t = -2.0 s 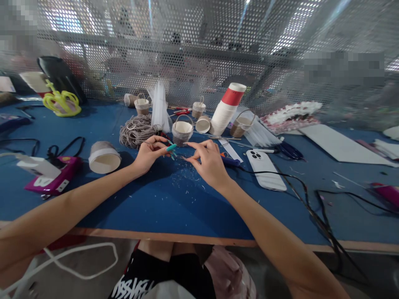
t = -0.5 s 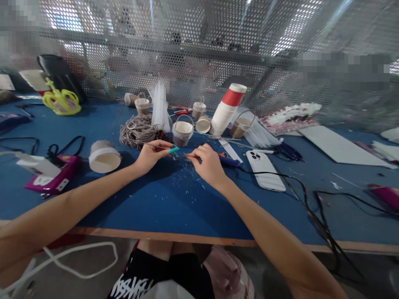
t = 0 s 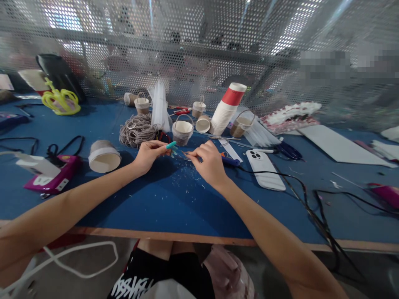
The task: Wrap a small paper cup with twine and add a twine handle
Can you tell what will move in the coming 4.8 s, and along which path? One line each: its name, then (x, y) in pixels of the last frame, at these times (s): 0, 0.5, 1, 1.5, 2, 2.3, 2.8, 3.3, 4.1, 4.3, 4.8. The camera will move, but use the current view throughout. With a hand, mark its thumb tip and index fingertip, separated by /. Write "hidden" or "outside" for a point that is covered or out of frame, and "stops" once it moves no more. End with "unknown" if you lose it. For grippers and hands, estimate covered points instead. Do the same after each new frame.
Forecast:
thin twine handle strand: (180, 153) (183, 159) (183, 161) (181, 161) (177, 165) stops
right hand: (187, 152)/(192, 161) (211, 161)/(214, 148) (221, 161)/(221, 144) (198, 161)/(195, 150) (186, 164)/(187, 168) (189, 159)/(190, 165) (188, 163)/(187, 167) (192, 157)/(194, 163) (190, 164)/(190, 165) (191, 161)/(189, 155) (185, 161)/(185, 158)

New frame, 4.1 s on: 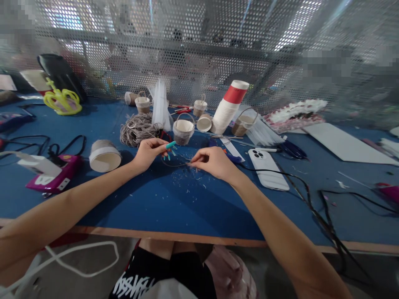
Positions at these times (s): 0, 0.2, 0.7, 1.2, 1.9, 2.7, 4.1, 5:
thin twine handle strand: (178, 164) (178, 164) (177, 164) (178, 165) (178, 163) (180, 163) (180, 154) (180, 146)
right hand: (191, 164)/(191, 164) (192, 161)/(190, 154) (186, 161)/(186, 158) (189, 162)/(188, 163) (185, 159)/(184, 160) (188, 156)/(189, 160) (187, 158)/(187, 162) (187, 153)/(194, 162)

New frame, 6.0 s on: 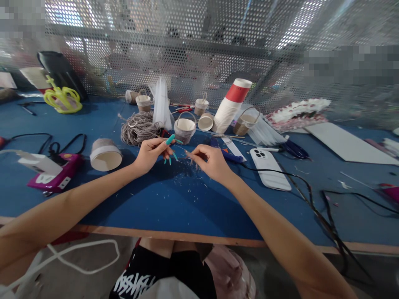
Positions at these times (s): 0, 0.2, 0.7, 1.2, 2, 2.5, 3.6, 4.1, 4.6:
thin twine handle strand: (180, 145) (179, 145) (182, 147) (182, 149) (181, 147) (180, 145) (178, 146) (180, 151) (182, 152)
left hand: (170, 141)/(173, 145) (171, 141)/(172, 146) (175, 145)/(175, 152) (176, 146)/(177, 153) (174, 143)/(176, 148) (173, 143)/(178, 144) (171, 138)/(175, 145) (176, 145)/(179, 153) (179, 147)/(183, 154)
right hand: (187, 154)/(191, 160) (189, 158)/(186, 162) (194, 155)/(194, 161) (192, 158)/(197, 163) (191, 158)/(190, 163) (194, 153)/(194, 159) (186, 156)/(186, 161) (182, 166)/(181, 170) (182, 161)/(178, 164)

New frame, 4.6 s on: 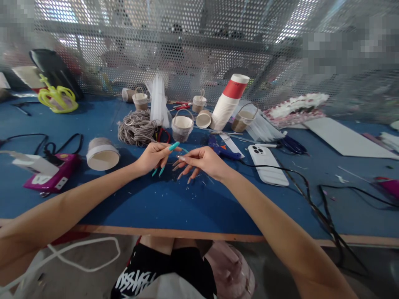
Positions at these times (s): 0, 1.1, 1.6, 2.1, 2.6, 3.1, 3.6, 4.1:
left hand: (176, 145)/(181, 151) (178, 149)/(184, 153) (179, 148)/(179, 160) (180, 149)/(185, 154) (180, 151)/(184, 157) (180, 148)/(185, 152) stops
right hand: (179, 158)/(176, 162) (181, 159)/(179, 167) (178, 161)/(178, 167) (183, 157)/(188, 168) (181, 166)/(181, 169) (183, 161)/(187, 168) (179, 158)/(182, 162) (183, 160)/(184, 164)

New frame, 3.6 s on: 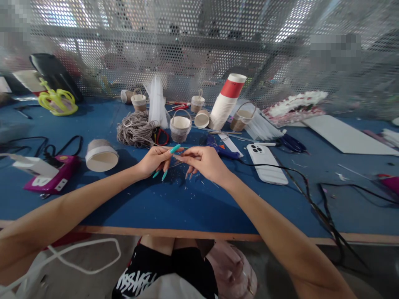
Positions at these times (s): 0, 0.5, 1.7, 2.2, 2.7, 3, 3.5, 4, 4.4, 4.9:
left hand: (177, 149)/(184, 152) (178, 149)/(183, 150) (177, 148)/(184, 152) (174, 146)/(180, 153) (176, 146)/(171, 164) (175, 145)/(175, 158) (173, 144)/(178, 151) (174, 143)/(167, 163) (173, 144)/(180, 150) (175, 145)/(179, 157)

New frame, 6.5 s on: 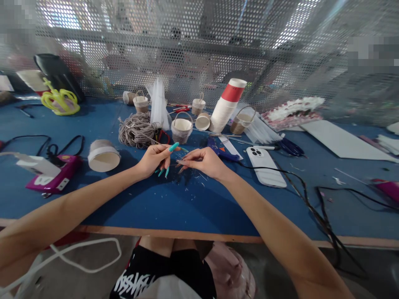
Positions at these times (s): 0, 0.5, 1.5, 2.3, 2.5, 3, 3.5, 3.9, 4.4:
right hand: (179, 163)/(180, 165) (184, 158)/(187, 162) (180, 162)/(183, 164) (180, 161)/(181, 165) (181, 162)/(182, 166) (184, 157)/(190, 165) (181, 163)/(180, 170) (182, 162)/(184, 165) (186, 159)/(192, 166)

